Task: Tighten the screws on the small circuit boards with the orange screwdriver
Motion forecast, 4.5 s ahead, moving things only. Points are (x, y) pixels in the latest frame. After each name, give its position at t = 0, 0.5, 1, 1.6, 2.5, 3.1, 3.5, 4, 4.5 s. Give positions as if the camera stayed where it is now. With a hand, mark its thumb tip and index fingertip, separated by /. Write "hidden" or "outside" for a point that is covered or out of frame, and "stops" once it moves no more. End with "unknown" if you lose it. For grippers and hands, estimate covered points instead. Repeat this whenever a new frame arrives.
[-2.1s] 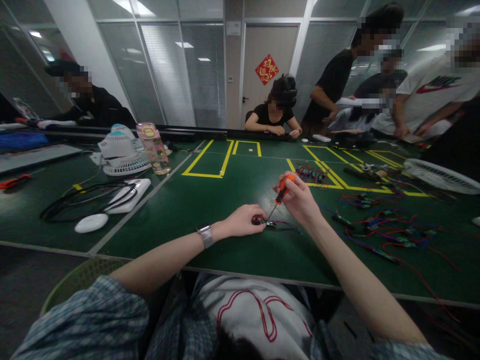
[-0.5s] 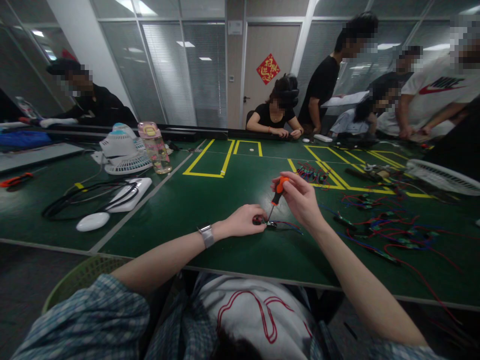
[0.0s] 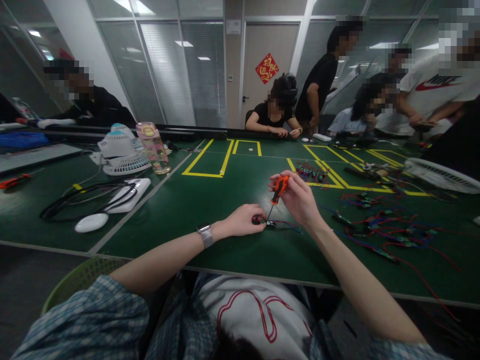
right hand: (288, 178)/(281, 176) (278, 186)/(282, 177) (288, 179)/(284, 178) stops

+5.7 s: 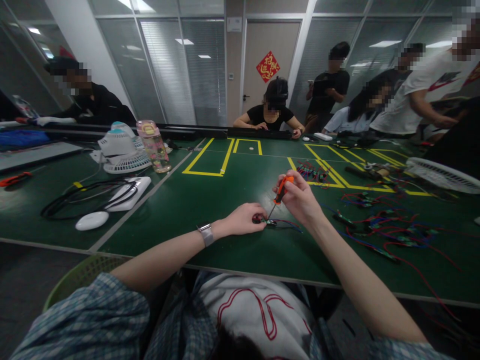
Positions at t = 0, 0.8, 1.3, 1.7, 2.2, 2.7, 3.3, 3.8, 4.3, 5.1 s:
right hand: (284, 183)/(288, 176) (282, 186)/(286, 176) (284, 183)/(278, 179) (288, 176)/(281, 178) (291, 173)/(285, 171) (290, 176)/(288, 175) (291, 174)/(283, 170) (277, 184)/(281, 176) (286, 179)/(281, 172) (284, 181)/(281, 175)

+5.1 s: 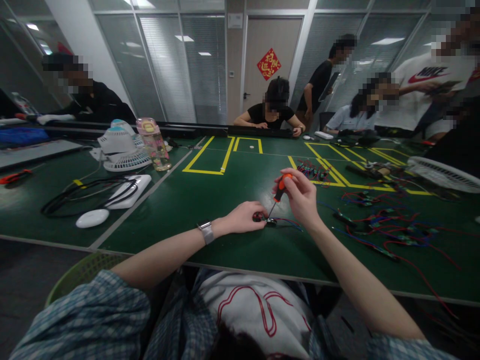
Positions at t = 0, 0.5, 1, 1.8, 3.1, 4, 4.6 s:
right hand: (284, 179)/(281, 173) (287, 179)/(282, 174) (289, 175)/(284, 172) (292, 173)/(287, 171) (296, 172)/(287, 179) (290, 174)/(282, 168) (287, 176)/(282, 168)

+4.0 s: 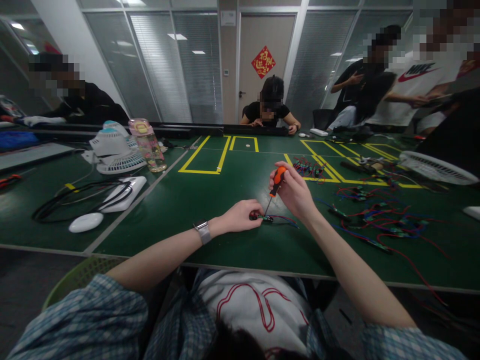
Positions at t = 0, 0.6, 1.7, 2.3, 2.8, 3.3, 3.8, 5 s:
right hand: (284, 171)/(277, 166) (281, 174)/(276, 166) (279, 176)/(278, 171) (275, 179)/(274, 170) (284, 173)/(277, 167) stops

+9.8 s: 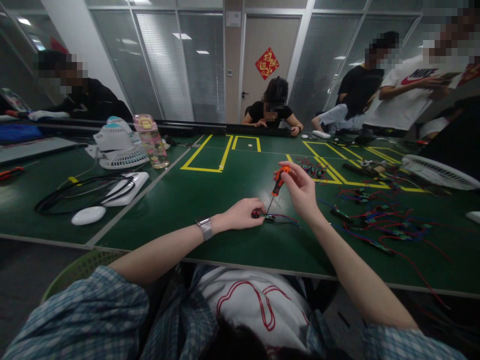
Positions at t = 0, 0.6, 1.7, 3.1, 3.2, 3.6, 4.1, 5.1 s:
right hand: (281, 174)/(280, 165) (284, 175)/(277, 165) (282, 176)/(279, 166) (290, 170)/(283, 168) (288, 170)/(282, 171) (287, 175)/(285, 174) (289, 169)/(282, 171) (289, 171)/(286, 172)

